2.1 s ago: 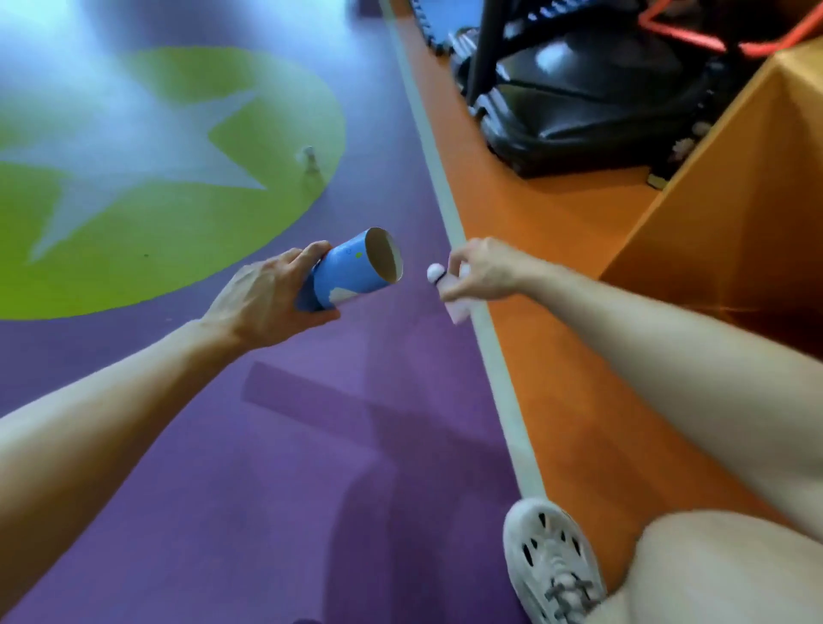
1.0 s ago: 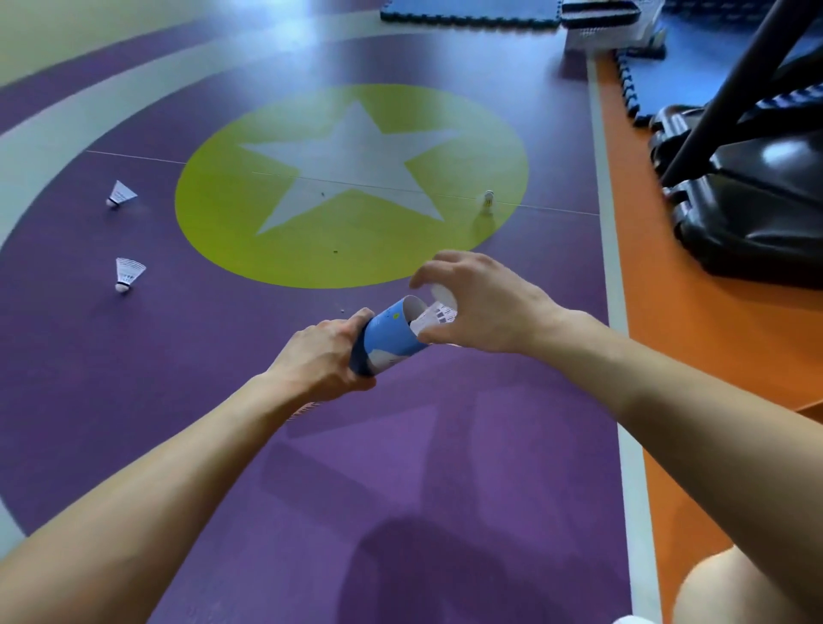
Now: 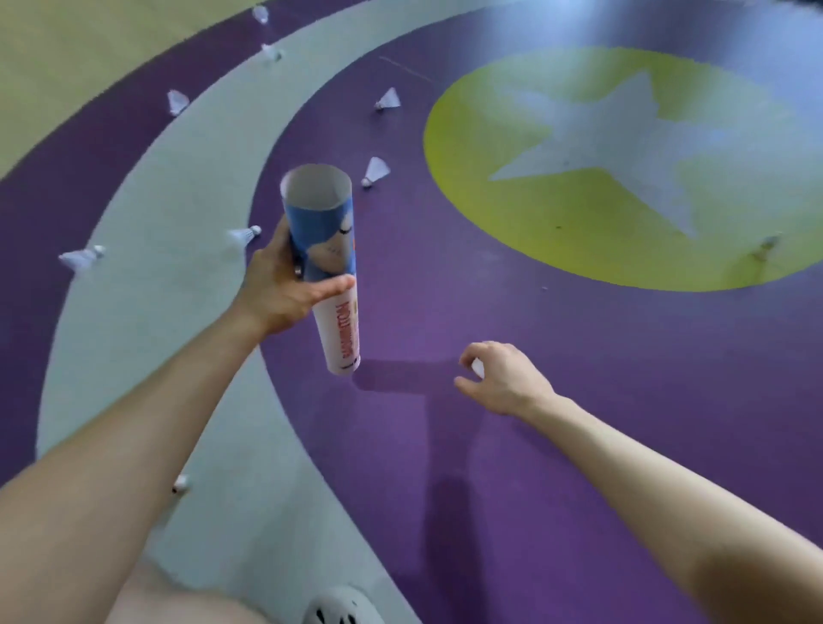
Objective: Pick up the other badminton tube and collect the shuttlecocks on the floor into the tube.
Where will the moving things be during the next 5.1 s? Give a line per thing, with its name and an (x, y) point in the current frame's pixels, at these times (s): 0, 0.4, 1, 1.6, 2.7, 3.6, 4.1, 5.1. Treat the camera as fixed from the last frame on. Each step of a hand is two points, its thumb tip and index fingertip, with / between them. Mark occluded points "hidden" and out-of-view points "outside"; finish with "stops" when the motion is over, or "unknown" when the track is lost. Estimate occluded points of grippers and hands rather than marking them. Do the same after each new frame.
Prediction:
blue and white badminton tube: (331, 273) (178, 259) outside outside (65, 393) (204, 161) (262, 102) (205, 133)
white plastic tube cap: (478, 368) (308, 350) hidden hidden (169, 266) (363, 148) hidden hidden
white shuttlecock: (179, 484) (179, 484) (179, 484) (115, 399) hidden hidden hidden hidden
white shuttlecock: (375, 171) (375, 171) (375, 171) (375, 171) (375, 171) (375, 171) (377, 173) (344, 169)
left hand: (352, 282)/(320, 234) (205, 251)/(152, 235) outside outside (107, 378)/(60, 361) (225, 159)/(202, 124) (270, 107)/(262, 87) (230, 129)/(216, 113)
right hand: (458, 381)/(465, 369) (300, 365)/(305, 351) (179, 475)/(152, 458) (86, 390)/(98, 392) (175, 290)/(156, 264) (363, 153)/(368, 151) (367, 132)/(366, 136) (338, 135)/(336, 139)

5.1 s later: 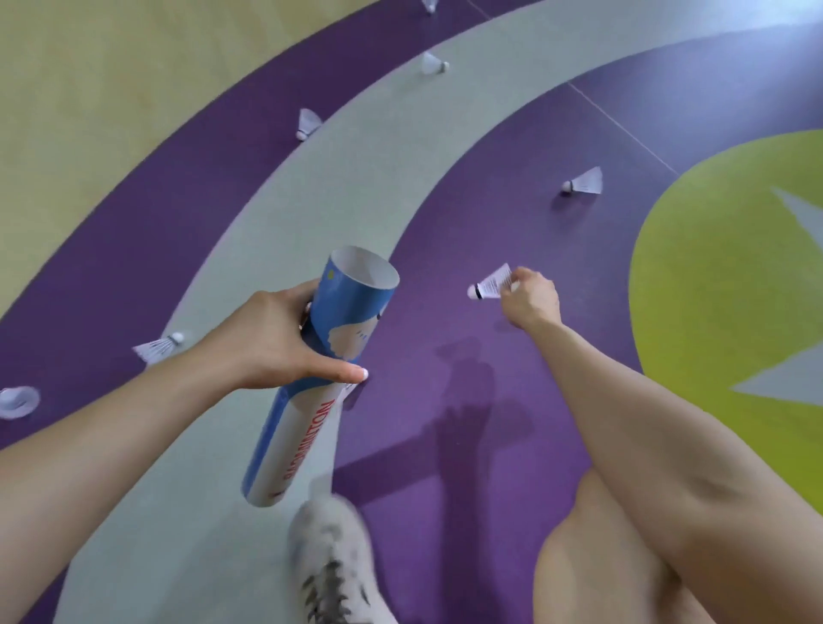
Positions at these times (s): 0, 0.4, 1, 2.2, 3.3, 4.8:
blue and white badminton tube: (321, 377) (206, 411) (181, 418) (151, 477) (33, 519) outside
white plastic tube cap: hidden (375, 209) (305, 296) hidden (230, 387) (1, 275)
white shuttlecock: (491, 284) (338, 193) hidden hidden hidden hidden
white shuttlecock: (158, 349) (158, 349) (158, 349) (158, 349) (158, 349) outside
left hand: (363, 376)/(347, 324) (267, 391)/(242, 335) (232, 410)/(213, 349) (184, 489)/(174, 432) (50, 501)/(31, 456) (11, 437)/outside
right hand: (512, 291)/(506, 290) (351, 197)/(345, 200) (277, 312)/(258, 287) (347, 377)/(346, 380) (239, 405)/(221, 379) outside

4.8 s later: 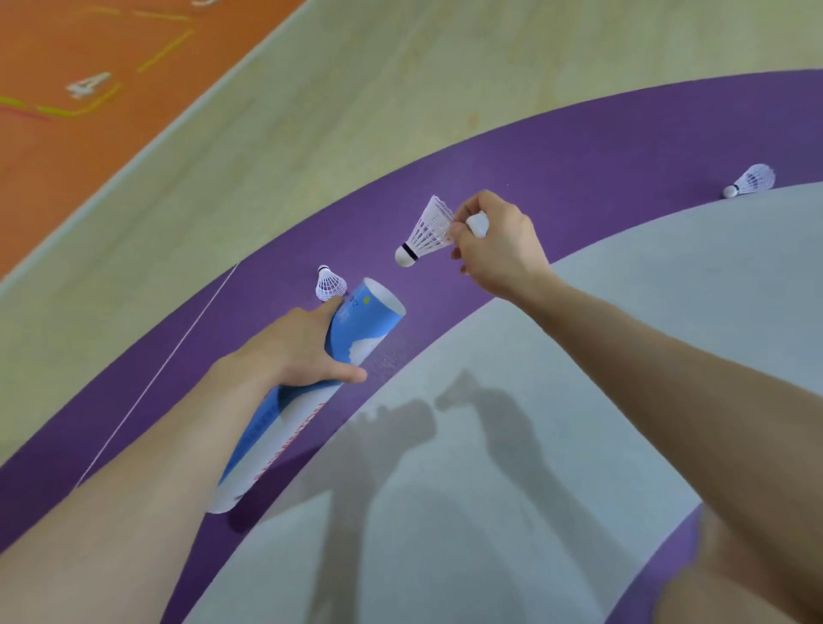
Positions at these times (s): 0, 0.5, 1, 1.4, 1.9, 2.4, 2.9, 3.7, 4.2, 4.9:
blue and white badminton tube: (309, 392) (312, 366) (248, 383) (222, 403) (280, 362) (382, 321) (417, 299) (721, 197) outside outside
white plastic tube cap: (477, 225) (445, 262) (393, 326) (405, 296) (421, 256) (513, 247) (557, 253) (822, 254) outside outside
white shuttlecock: (329, 283) (329, 283) (329, 283) (327, 285) (401, 274) (473, 244) hidden hidden hidden hidden
left hand: (366, 377)/(354, 314) (361, 350)/(335, 299) (300, 338)/(253, 299) (269, 364)/(232, 329) (323, 348)/(289, 314) (410, 338)/(392, 299) (452, 309)/(437, 261) (743, 228)/(759, 162) outside outside
right hand: (461, 219)/(460, 223) (432, 269)/(418, 255) (399, 332)/(376, 318) (333, 316)/(318, 274) (397, 263)/(400, 256) (507, 242)/(493, 238) (549, 264)/(543, 236) (796, 288)/outside outside outside

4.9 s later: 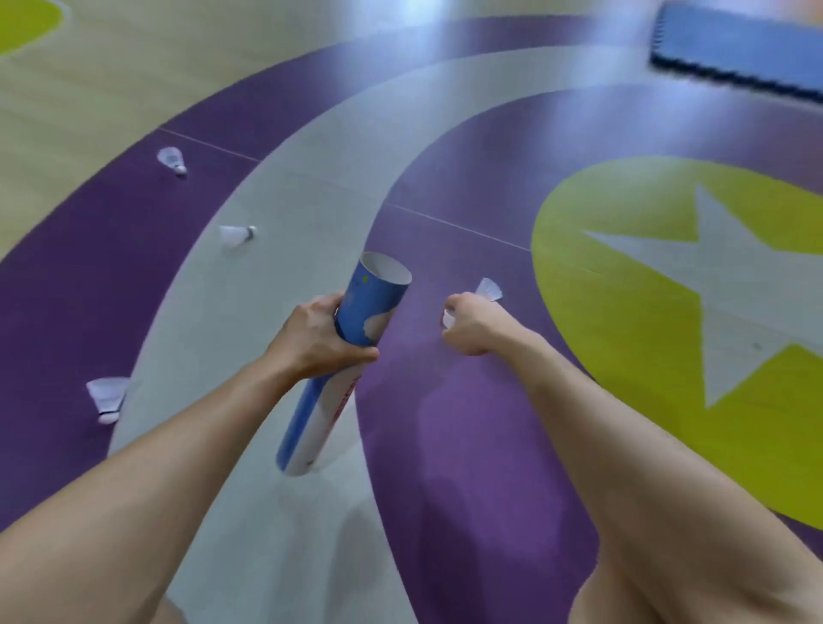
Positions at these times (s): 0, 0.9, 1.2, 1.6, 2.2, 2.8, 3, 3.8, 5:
blue and white badminton tube: (342, 365) (342, 332) (306, 333) (228, 330) outside outside outside outside outside
white plastic tube cap: (447, 318) (493, 289) (474, 292) (337, 173) outside outside (9, 420) hidden outside
white shuttlecock: (487, 289) (478, 291) (455, 293) (302, 184) outside hidden hidden hidden hidden
white shuttlecock: (108, 399) (108, 399) (108, 399) (108, 399) (108, 399) (108, 399) (108, 399) (93, 400) outside
left hand: (373, 359)/(359, 326) (382, 334)/(362, 310) (343, 335)/(330, 308) (280, 306)/(252, 279) (19, 441)/outside outside outside outside (16, 485)/outside
right hand: (454, 325)/(453, 328) (478, 291)/(499, 279) (467, 298)/(468, 295) (323, 172)/(320, 179) outside outside (3, 433)/outside (116, 379)/(120, 378) outside

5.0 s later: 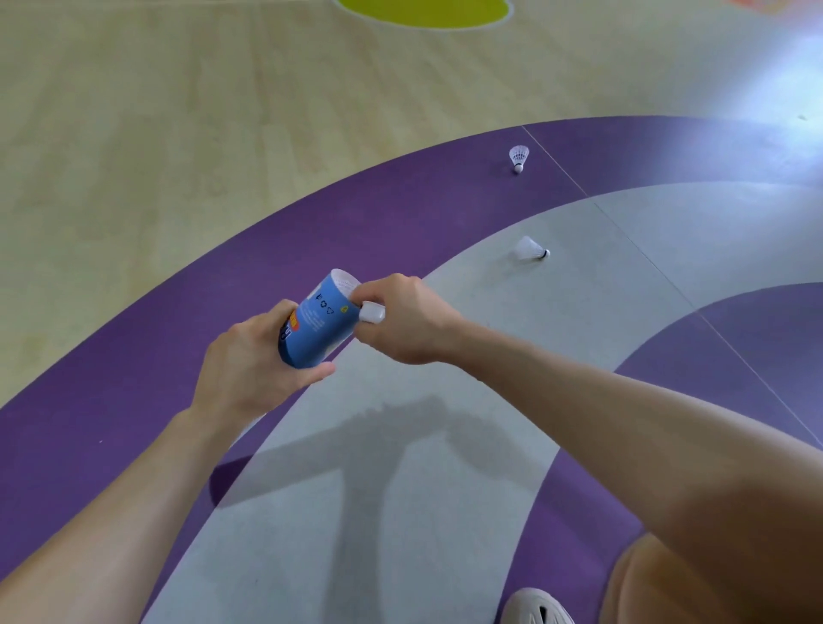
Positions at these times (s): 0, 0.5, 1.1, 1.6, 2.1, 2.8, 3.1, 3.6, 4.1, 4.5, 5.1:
blue and white badminton tube: (285, 360) (298, 339) (398, 298) (463, 213) (476, 205) (477, 201) (476, 183) (467, 163) (472, 160) (530, 153) outside
white plastic tube cap: (372, 311) (458, 296) (525, 283) hidden hidden (566, 177) (563, 168) (529, 182) (580, 181) (630, 180) outside
white shuttlecock: (532, 250) (532, 250) (532, 250) (532, 250) (543, 225) (538, 159) (524, 156) hidden hidden hidden hidden
white shuttlecock: (518, 158) (518, 158) (518, 158) (518, 158) (518, 158) (518, 158) (518, 158) (518, 158) (518, 166) (606, 173) outside
left hand: (335, 364)/(302, 325) (342, 339)/(306, 311) (435, 310)/(404, 280) (504, 221)/(487, 192) (492, 221)/(486, 196) (502, 209)/(494, 184) (504, 190)/(493, 165) (498, 161)/(480, 145) (489, 173)/(475, 154) (557, 169)/(550, 150) outside
right hand: (368, 321)/(354, 315) (451, 307)/(438, 291) (521, 286)/(515, 277) (554, 262)/(538, 259) (556, 231)/(543, 229) (557, 179)/(546, 166) (556, 171)/(546, 155) (525, 181)/(528, 178) (523, 167)/(526, 159) (621, 169)/(617, 173) outside

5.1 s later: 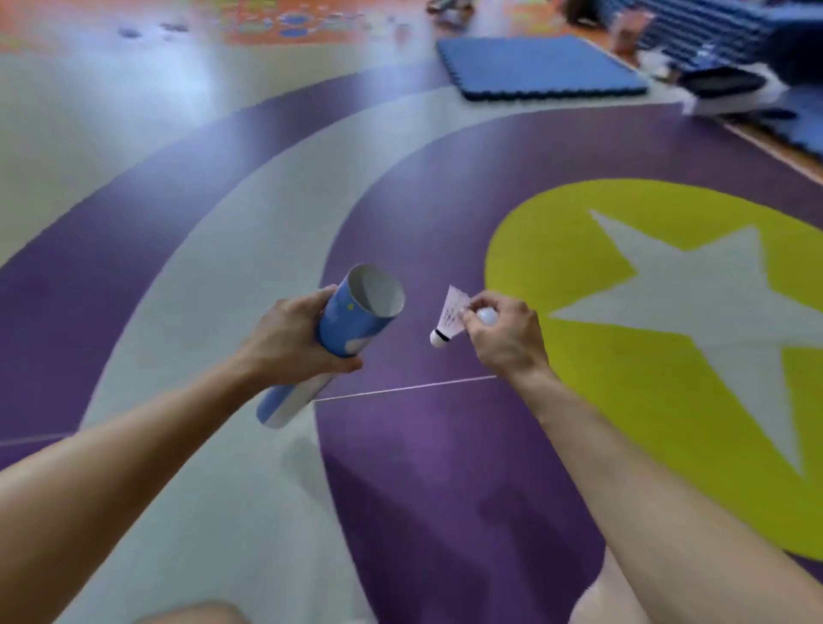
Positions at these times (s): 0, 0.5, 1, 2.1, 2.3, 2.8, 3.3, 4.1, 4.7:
blue and white badminton tube: (331, 345) (580, 375) (594, 374) (640, 372) (684, 394) outside outside outside outside
white plastic tube cap: (486, 315) (752, 391) outside (822, 392) outside outside outside outside outside
white shuttlecock: (450, 316) (716, 368) (812, 341) hidden hidden hidden hidden hidden hidden
left hand: (356, 369)/(348, 323) (587, 412)/(580, 371) (626, 395)/(618, 354) (662, 398)/(648, 356) (697, 425)/(690, 377) outside outside outside outside
right hand: (463, 313)/(465, 319) (727, 377)/(723, 381) outside (766, 379)/(768, 365) outside outside outside outside outside

